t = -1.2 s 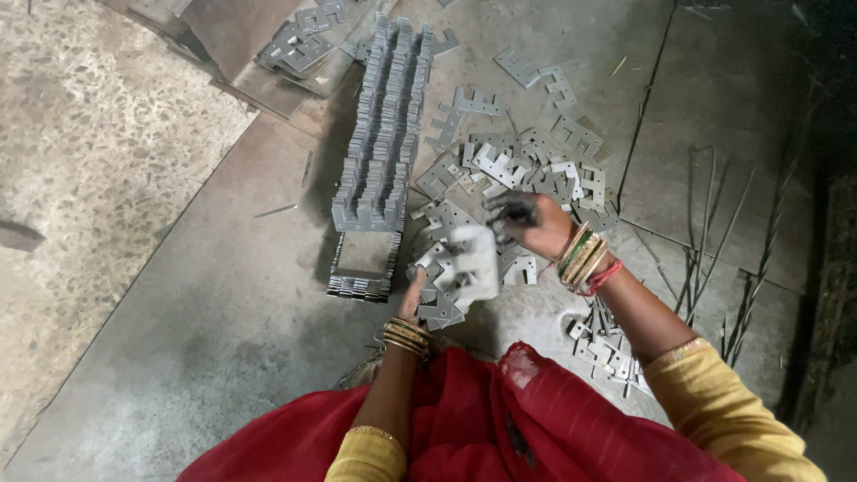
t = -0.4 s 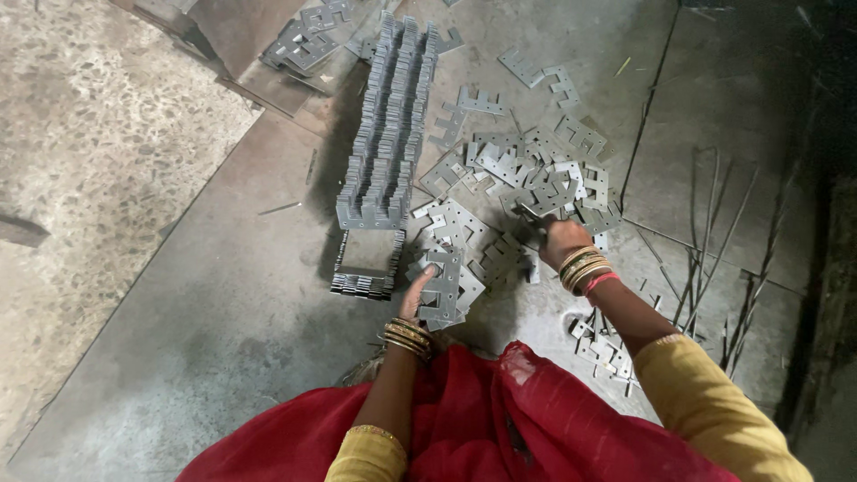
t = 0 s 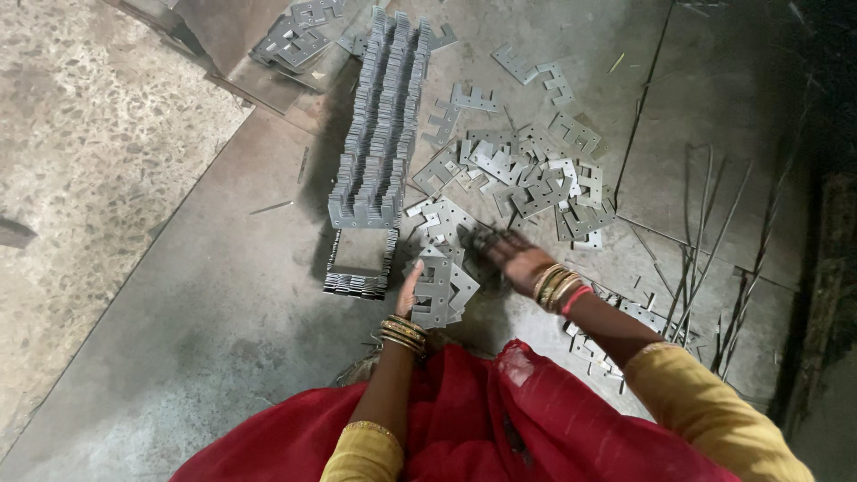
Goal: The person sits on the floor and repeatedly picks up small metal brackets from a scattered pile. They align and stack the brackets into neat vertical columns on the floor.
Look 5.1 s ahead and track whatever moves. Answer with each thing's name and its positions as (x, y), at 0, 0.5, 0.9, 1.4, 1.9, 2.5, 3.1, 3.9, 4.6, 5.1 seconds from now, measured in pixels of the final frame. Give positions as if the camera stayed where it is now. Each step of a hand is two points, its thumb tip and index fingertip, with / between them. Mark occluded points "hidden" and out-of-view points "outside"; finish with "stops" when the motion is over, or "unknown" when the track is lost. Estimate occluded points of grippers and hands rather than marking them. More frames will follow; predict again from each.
bunch of E-shaped metal brackets: (439, 288) (438, 285) (445, 285) (441, 281) (438, 282) (379, 255) (361, 265) (363, 243) (357, 255) (360, 251)
grey E-shaped metal bracket: (482, 249) (473, 266) hidden hidden hidden hidden hidden hidden hidden hidden
grey E-shaped metal bracket: hidden hidden hidden (497, 267) (485, 252) hidden hidden hidden hidden hidden
left hand: (418, 264)/(436, 266) (416, 259)/(439, 263) (419, 265)/(439, 264) (410, 263)/(440, 262) (413, 267)/(436, 266) (398, 255)/(368, 217) (378, 269)/(365, 215) (361, 267)/(311, 203) (322, 220)/(322, 203) (326, 218)/(325, 217)
right hand: (518, 263)/(482, 242) (513, 261)/(491, 236) (496, 265)/(480, 250) (501, 268)/(505, 245) (505, 268)/(506, 253) (422, 260)/(450, 201) (393, 282)/(395, 231) (371, 267)/(407, 213) (357, 286)/(367, 225) (389, 279)/(400, 233)

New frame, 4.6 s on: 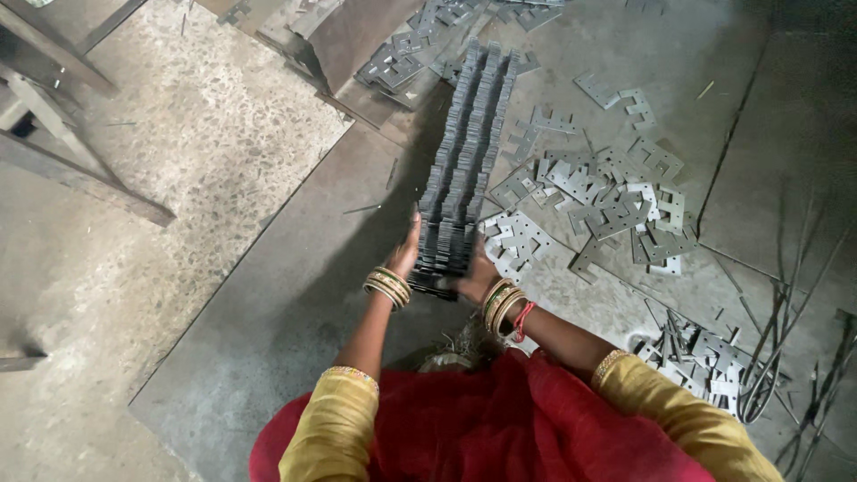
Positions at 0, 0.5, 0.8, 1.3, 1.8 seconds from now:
left hand: (415, 219)/(412, 208) (414, 220)/(411, 223) (408, 213)/(406, 225) (412, 199)/(400, 210) (522, 292)/(504, 260)
right hand: (438, 283)/(454, 226) (469, 277)/(483, 236) (468, 276)/(478, 259) (488, 278)/(492, 261) (526, 270)/(516, 245)

